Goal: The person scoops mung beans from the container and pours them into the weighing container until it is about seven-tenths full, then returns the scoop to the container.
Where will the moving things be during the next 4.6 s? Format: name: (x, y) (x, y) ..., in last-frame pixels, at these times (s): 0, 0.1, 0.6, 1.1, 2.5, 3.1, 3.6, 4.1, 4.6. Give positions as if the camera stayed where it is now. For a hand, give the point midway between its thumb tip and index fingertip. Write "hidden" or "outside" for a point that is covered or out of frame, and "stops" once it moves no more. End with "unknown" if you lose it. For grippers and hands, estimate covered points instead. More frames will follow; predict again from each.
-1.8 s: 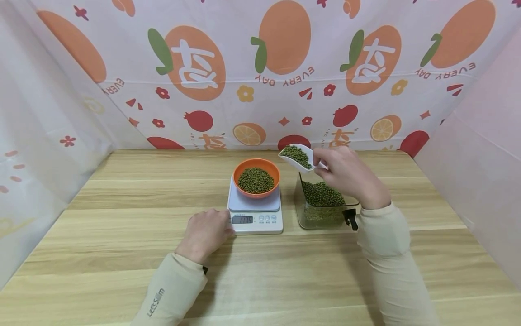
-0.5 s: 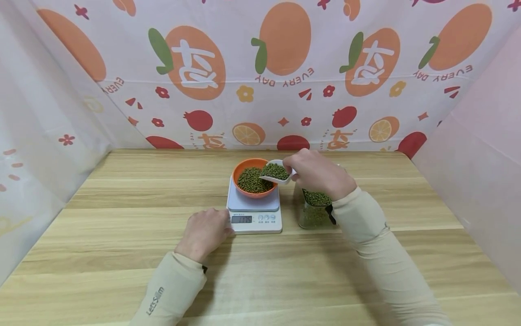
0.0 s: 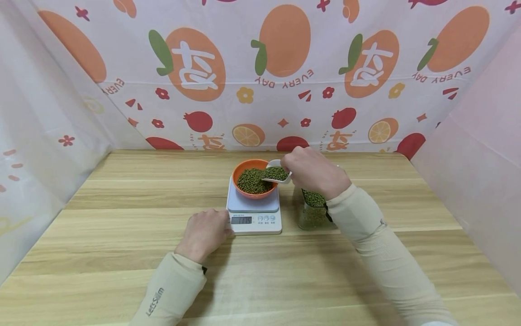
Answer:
white plastic scoop: (278, 172) (277, 171) (272, 168) (267, 163) (264, 166) (266, 165) (284, 158) (299, 158) (313, 161)
right hand: (276, 173) (276, 171) (273, 165) (268, 159) (263, 165) (268, 165) (289, 161) (305, 163) (318, 165)

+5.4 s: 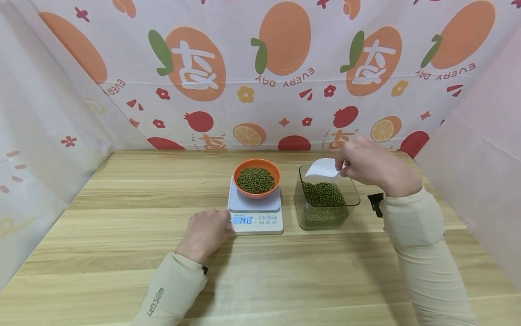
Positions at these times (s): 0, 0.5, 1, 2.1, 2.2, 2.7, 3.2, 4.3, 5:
white plastic scoop: (323, 168) (328, 178) (328, 186) (335, 197) (335, 196) (333, 202) (330, 203) (325, 203) (321, 198)
right hand: (327, 172) (331, 177) (330, 183) (337, 186) (337, 187) (328, 192) (331, 191) (323, 196) (322, 196)

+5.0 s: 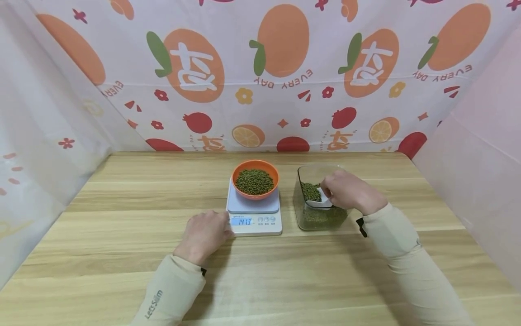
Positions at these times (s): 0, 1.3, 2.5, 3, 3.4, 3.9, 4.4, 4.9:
white plastic scoop: (320, 199) (318, 191) (324, 181) (325, 175) (318, 168) (301, 160) (288, 158) (282, 163)
right hand: (321, 197) (321, 196) (329, 191) (330, 186) (324, 179) (306, 169) (294, 167) (285, 167)

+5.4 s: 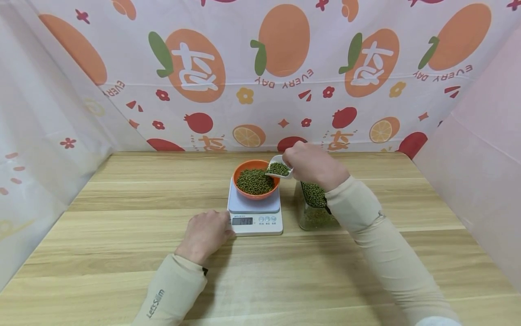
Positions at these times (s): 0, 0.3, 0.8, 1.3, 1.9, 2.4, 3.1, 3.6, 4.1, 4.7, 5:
white plastic scoop: (279, 168) (277, 168) (275, 167) (272, 165) (272, 164) (274, 164) (284, 162) (302, 162) (313, 168) (323, 178) (324, 184)
right hand: (279, 169) (277, 167) (277, 163) (273, 160) (272, 159) (275, 159) (289, 165) (307, 169) (318, 175) (326, 179) (326, 183)

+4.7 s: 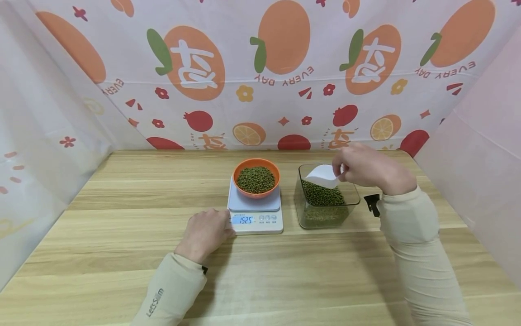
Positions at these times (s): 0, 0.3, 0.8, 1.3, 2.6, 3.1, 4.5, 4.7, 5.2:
white plastic scoop: (323, 177) (324, 183) (325, 191) (327, 196) (322, 200) (316, 199) (315, 192) (316, 190) (318, 187)
right hand: (326, 178) (326, 182) (326, 188) (329, 188) (320, 191) (314, 196) (319, 193) (321, 192) (324, 191)

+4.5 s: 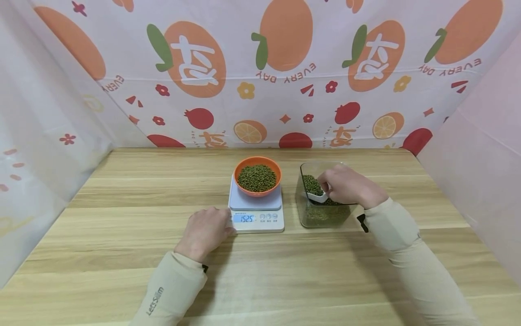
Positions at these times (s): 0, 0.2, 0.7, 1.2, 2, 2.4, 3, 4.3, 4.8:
white plastic scoop: (317, 191) (317, 188) (320, 186) (322, 181) (326, 174) (324, 167) (308, 159) (276, 164) (274, 165)
right hand: (321, 192) (323, 190) (326, 190) (329, 189) (332, 184) (329, 180) (313, 170) (281, 167) (282, 162)

